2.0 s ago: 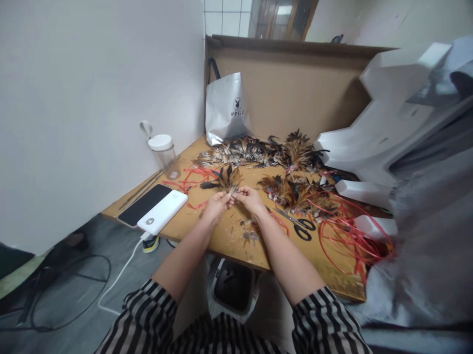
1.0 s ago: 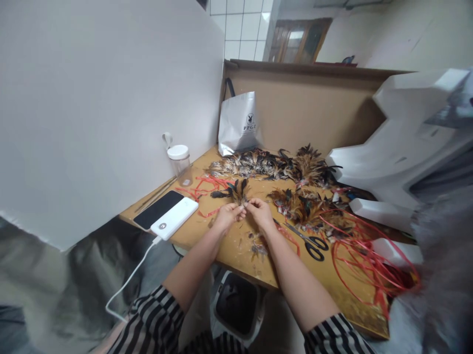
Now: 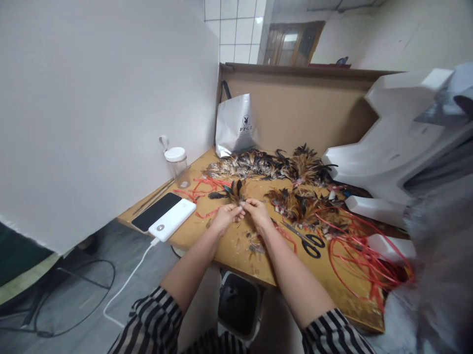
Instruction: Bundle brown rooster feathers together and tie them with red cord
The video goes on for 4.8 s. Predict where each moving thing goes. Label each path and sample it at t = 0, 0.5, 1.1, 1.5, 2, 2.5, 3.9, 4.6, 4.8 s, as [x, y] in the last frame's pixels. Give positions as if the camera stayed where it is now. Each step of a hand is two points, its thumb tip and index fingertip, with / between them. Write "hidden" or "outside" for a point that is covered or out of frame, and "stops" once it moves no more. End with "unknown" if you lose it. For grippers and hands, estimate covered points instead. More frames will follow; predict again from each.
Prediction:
left hand: [243, 208]/[244, 212] [241, 206]/[242, 209] [240, 207]/[242, 208] [240, 206]/[241, 207] [248, 203]/[250, 203] [247, 206]/[248, 206] [248, 206]/[249, 207] stops
right hand: [243, 203]/[244, 206] [265, 205]/[265, 206] [254, 208]/[256, 211] [256, 203]/[258, 204] [254, 200]/[253, 202] [251, 202]/[251, 202] stops

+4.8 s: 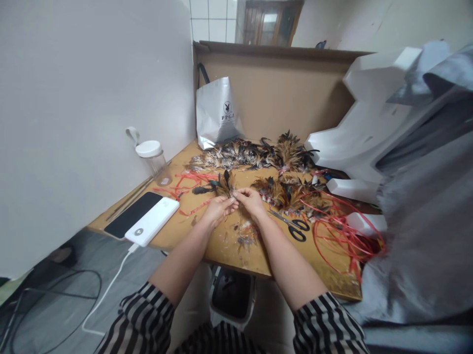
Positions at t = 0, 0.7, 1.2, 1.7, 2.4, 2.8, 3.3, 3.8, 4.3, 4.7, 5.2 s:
left hand: [236, 200]/[236, 202] [240, 206]/[241, 210] [239, 202]/[239, 203] [237, 202]/[238, 206] [228, 193]/[229, 195] [228, 194]/[230, 195] [231, 196]/[233, 196] [232, 197]/[232, 199] stops
right hand: [234, 194]/[235, 195] [234, 200]/[237, 203] [231, 196]/[239, 203] [233, 198]/[239, 204] [252, 199]/[252, 200] [251, 198]/[252, 200] [235, 195]/[235, 196] [233, 196]/[233, 197] [233, 194]/[237, 201] [233, 195]/[235, 196] [234, 195]/[235, 195]

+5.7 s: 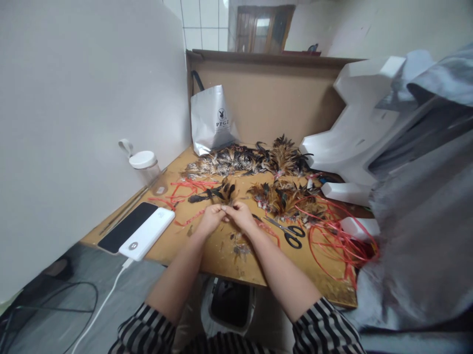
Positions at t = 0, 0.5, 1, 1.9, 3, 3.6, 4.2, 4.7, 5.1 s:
brown rooster feather bundle: [222, 195] [209, 191] [205, 194] [211, 194] stops
left hand: [230, 210]/[230, 214] [218, 205]/[220, 205] [216, 208]/[217, 206] [219, 209]/[222, 208] stops
right hand: [224, 206]/[230, 212] [243, 194]/[241, 194] [249, 203]/[246, 200] [224, 202]/[224, 203] [221, 205]/[225, 207] [243, 203]/[244, 206] [235, 201]/[235, 204] [224, 205]/[224, 207] [223, 206]/[223, 208]

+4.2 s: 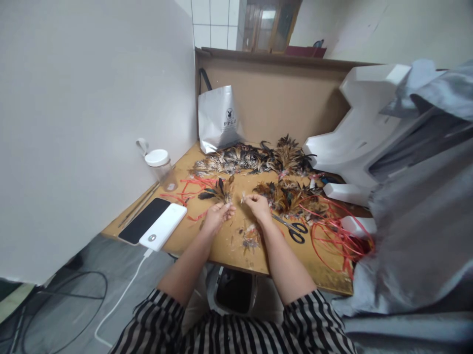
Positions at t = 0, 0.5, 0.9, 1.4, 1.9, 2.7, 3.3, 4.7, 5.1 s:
left hand: [230, 205]/[232, 205] [230, 205]/[233, 207] [231, 205]/[233, 207] [231, 205]/[233, 207] [231, 205]/[232, 206] [231, 205]/[231, 208] [232, 206]/[233, 209] [238, 215]/[239, 220] [237, 212]/[239, 215]
right hand: [244, 199]/[243, 201] [235, 203]/[233, 204] [234, 204]/[233, 205] [233, 204]/[235, 203] [233, 201]/[235, 205] [232, 206]/[233, 207] [233, 208]/[233, 205] [232, 209]/[236, 216] [229, 206]/[237, 214]

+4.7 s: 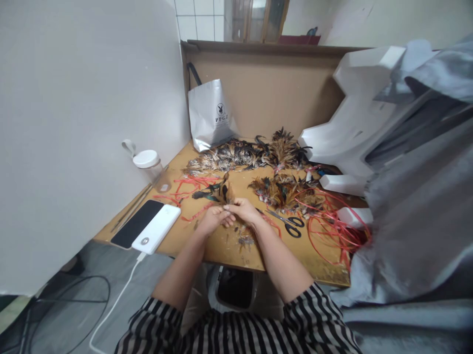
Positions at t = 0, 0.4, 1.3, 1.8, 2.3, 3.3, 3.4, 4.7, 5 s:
brown rooster feather bundle: [219, 193] [221, 193] [221, 192] [212, 190] [215, 192] [208, 192] stops
left hand: [232, 213]/[234, 218] [231, 210]/[233, 213] [230, 209]/[232, 213] [222, 203]/[225, 201] [225, 205]/[229, 204] [216, 201]/[219, 200] [214, 200]/[217, 199] stops
right hand: [225, 208]/[230, 214] [222, 205]/[231, 212] [225, 204]/[228, 211] [223, 211]/[220, 198] [224, 210]/[223, 206] [228, 200]/[227, 198] [226, 202]/[226, 200] [224, 207]/[224, 208] [231, 198]/[230, 200]

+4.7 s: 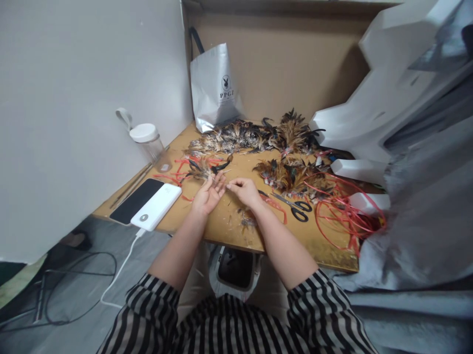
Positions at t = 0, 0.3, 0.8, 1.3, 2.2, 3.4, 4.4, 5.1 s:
brown rooster feather bundle: [206, 170] [208, 171] [215, 171] [217, 171] [221, 171] [219, 171] stops
short red cord: [279, 209] [279, 209] [279, 209] [279, 209] [279, 209] [262, 203] [231, 191] [230, 196]
left hand: [213, 177]/[216, 177] [216, 178]/[218, 178] [226, 182]/[227, 184] [227, 184]/[228, 187] [230, 185]/[232, 187] [229, 185]/[231, 186] [227, 182]/[229, 181] [228, 183]/[230, 185]
right hand: [227, 186]/[227, 188] [235, 176]/[234, 180] [227, 185]/[228, 185] [228, 185]/[229, 184] [232, 186]/[232, 182] [272, 197]/[274, 199] [229, 185]/[231, 188] [229, 184]/[229, 188]

